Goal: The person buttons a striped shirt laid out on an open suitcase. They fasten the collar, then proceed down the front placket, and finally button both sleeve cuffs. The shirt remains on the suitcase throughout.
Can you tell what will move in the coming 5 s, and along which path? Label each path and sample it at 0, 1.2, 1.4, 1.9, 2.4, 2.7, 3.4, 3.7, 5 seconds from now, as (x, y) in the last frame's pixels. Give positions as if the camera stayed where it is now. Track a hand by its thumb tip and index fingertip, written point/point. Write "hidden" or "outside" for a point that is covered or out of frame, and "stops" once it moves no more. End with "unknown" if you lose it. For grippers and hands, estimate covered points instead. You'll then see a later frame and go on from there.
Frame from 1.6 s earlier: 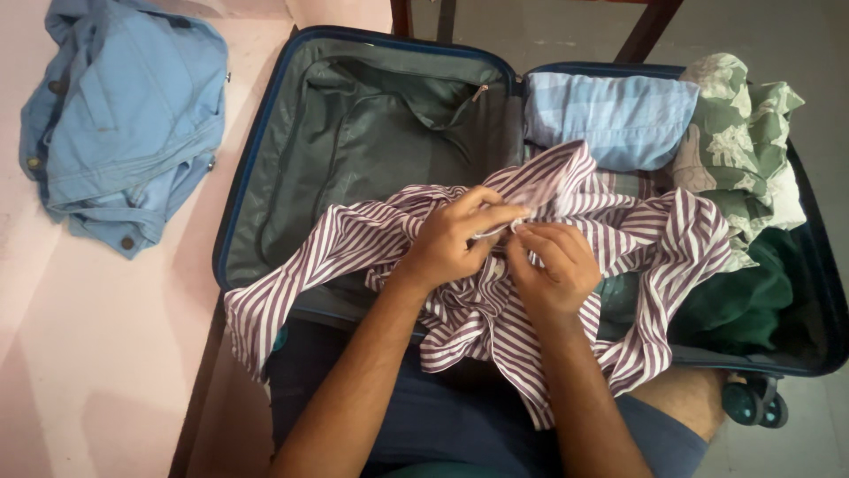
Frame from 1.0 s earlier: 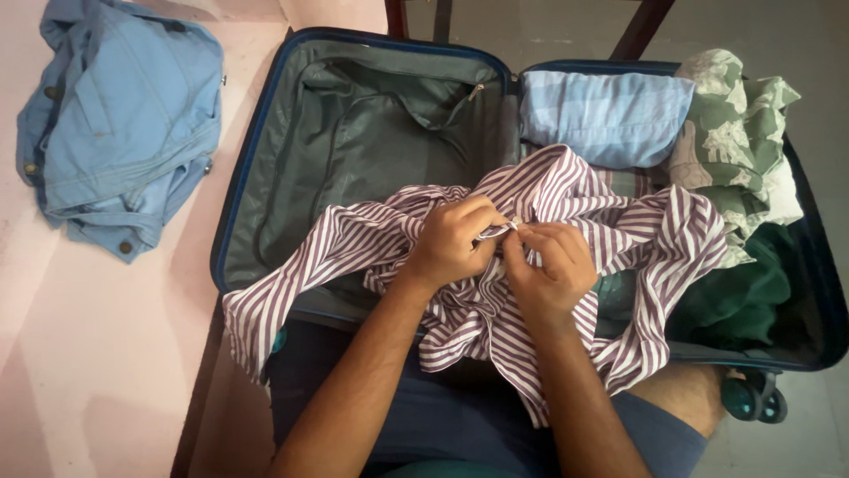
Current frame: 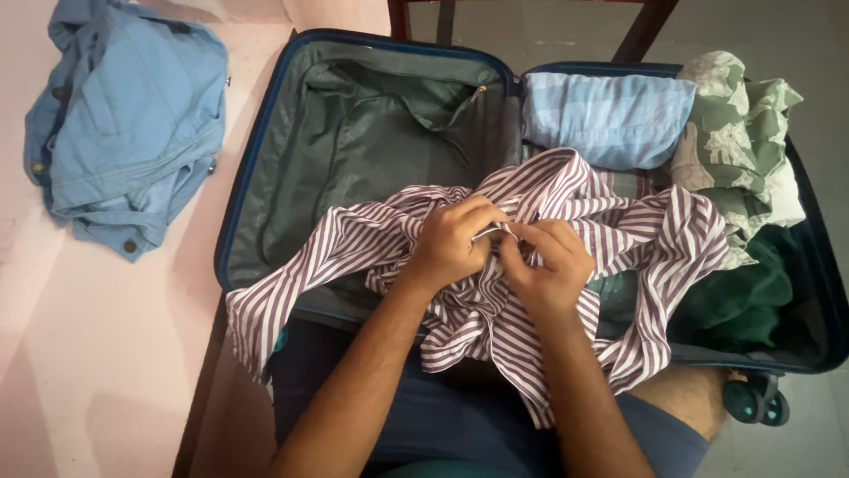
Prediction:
left hand: (488, 230)/(502, 217) (497, 227)/(492, 192) (495, 217)/(489, 206) (502, 216)/(491, 202) (500, 215)/(492, 206) (500, 218)/(494, 212) (500, 221)/(489, 227) (497, 218)/(490, 223) (492, 235)/(519, 210)
right hand: (510, 234)/(515, 224) (605, 222)/(610, 219) (605, 218)/(614, 217) (546, 215)/(544, 216) (513, 230)/(519, 229) (513, 229)/(515, 229) (510, 231)/(515, 238) (503, 230)/(510, 229) (498, 228)/(509, 221)

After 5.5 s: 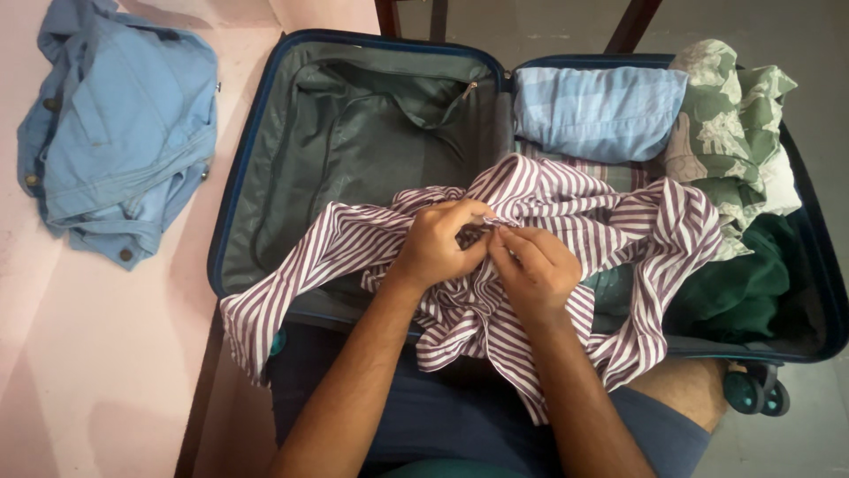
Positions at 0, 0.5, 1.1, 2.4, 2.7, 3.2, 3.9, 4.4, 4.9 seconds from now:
maroon and white striped shirt: (494, 275) (495, 276) (499, 273) (502, 271) (503, 271) (501, 275) (497, 273) (504, 221) (502, 212)
left hand: (494, 231)/(490, 212) (484, 222)/(484, 221) (474, 219)/(478, 223) (495, 221)/(493, 215) (495, 225)/(495, 207) (500, 236)/(497, 235) (443, 181)/(428, 191) (488, 55)/(475, 28) (488, 247)/(455, 223)
right hand: (494, 232)/(505, 227) (497, 231)/(506, 224) (507, 225)/(500, 228) (512, 223)/(506, 214) (509, 228)/(506, 215) (530, 221)/(558, 201) (549, 218)/(566, 204) (598, 124)/(606, 89) (554, 277)/(578, 259)

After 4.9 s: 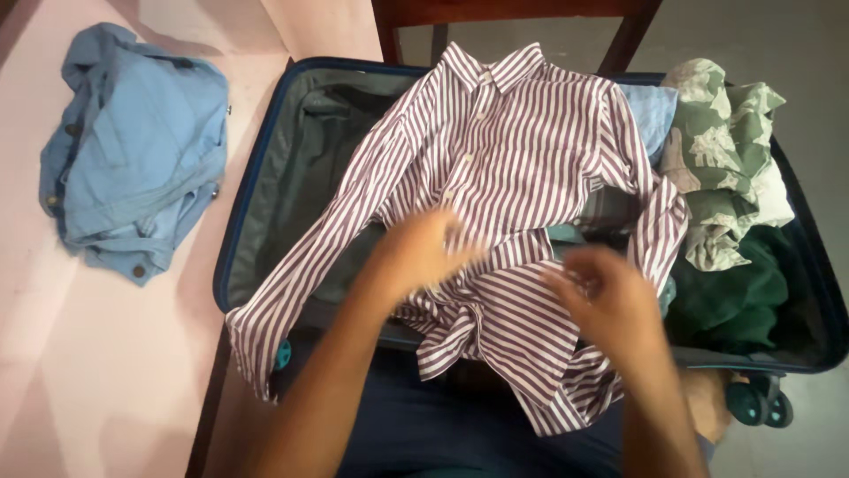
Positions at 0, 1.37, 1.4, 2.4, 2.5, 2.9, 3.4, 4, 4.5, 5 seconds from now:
maroon and white striped shirt: (497, 219) (491, 234) (491, 234) (481, 235) (482, 232) (491, 235) (490, 234) (499, 224) stops
left hand: (484, 253)/(453, 231) (392, 310)/(382, 293) (393, 312)/(388, 297) (329, 310)/(287, 309) (312, 302)/(277, 309) (310, 378)/(278, 348) (257, 341)/(247, 329) (397, 200)/(411, 200) (496, 306)/(456, 225) (442, 241)/(413, 212)
right hand: (548, 280)/(572, 262) (626, 349)/(647, 349) (631, 347)/(649, 350) (605, 361)/(612, 348) (642, 358)/(657, 353) (727, 393)/(752, 380) (658, 357)/(687, 333) (426, 304)/(467, 219) (473, 275)/(481, 254) (506, 238)/(518, 234)

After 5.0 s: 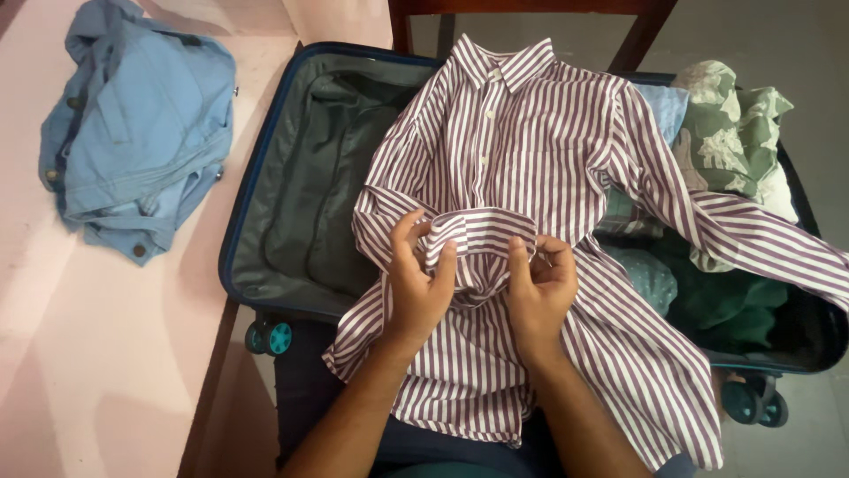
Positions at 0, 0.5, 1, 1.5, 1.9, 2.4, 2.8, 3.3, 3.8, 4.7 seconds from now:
left hand: (451, 243)/(421, 211) (439, 243)/(438, 232) (465, 263)/(434, 220) (448, 241)/(441, 235) (473, 260)/(471, 249) (472, 260)/(469, 247) (474, 260)/(472, 247) (471, 266)/(468, 254) (471, 280)/(468, 264) (494, 274)/(498, 254)
right hand: (515, 242)/(528, 238) (490, 254)/(484, 244) (475, 260)/(478, 249) (493, 254)/(502, 252) (494, 251)/(503, 254) (482, 261)/(494, 248) (488, 255)/(506, 244) (488, 258)/(503, 243) (490, 265)/(480, 253) (514, 268)/(514, 265)

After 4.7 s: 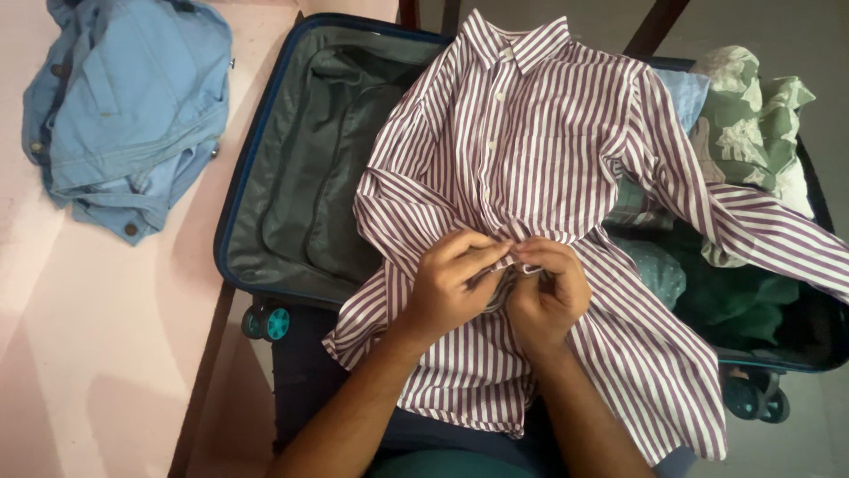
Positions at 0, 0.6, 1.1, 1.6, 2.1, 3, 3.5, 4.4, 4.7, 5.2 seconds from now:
left hand: (502, 264)/(508, 243) (481, 254)/(493, 243) (481, 262)/(492, 247) (489, 254)/(488, 226) (471, 232)/(470, 228) (471, 247)/(475, 230) (436, 218)/(434, 204) (476, 242)/(469, 233) (468, 237)/(468, 232) (465, 242)/(464, 228)
right hand: (523, 258)/(524, 255) (506, 254)/(508, 242) (504, 254)/(513, 247) (560, 237)/(571, 229) (496, 248)/(520, 247) (479, 270)/(474, 234) (478, 252)/(489, 237) (509, 253)/(509, 258) (498, 256)/(502, 253) (473, 262)/(478, 241)

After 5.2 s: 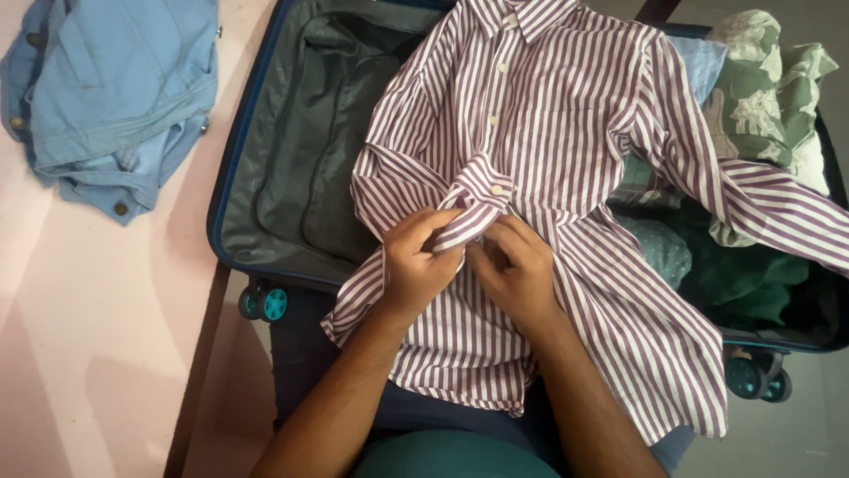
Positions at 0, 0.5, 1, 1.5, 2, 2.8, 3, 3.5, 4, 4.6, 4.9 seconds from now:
left hand: (463, 225)/(462, 209) (469, 221)/(460, 204) (471, 223)/(475, 218) (470, 226)/(474, 224) (471, 223)/(476, 225) (468, 219)/(461, 216) (480, 229)/(476, 224) (485, 231)/(485, 223) (486, 240)/(489, 223) (479, 241)/(480, 227) (491, 251)/(488, 239)
right hand: (471, 245)/(477, 223) (491, 233)/(485, 220) (496, 224)/(503, 219) (496, 227)/(495, 221) (498, 225)/(497, 216) (504, 228)/(518, 224) (498, 227)/(513, 223) (499, 224)/(516, 226) (507, 228)/(494, 208) (500, 225)/(493, 224) (504, 232)/(509, 236)

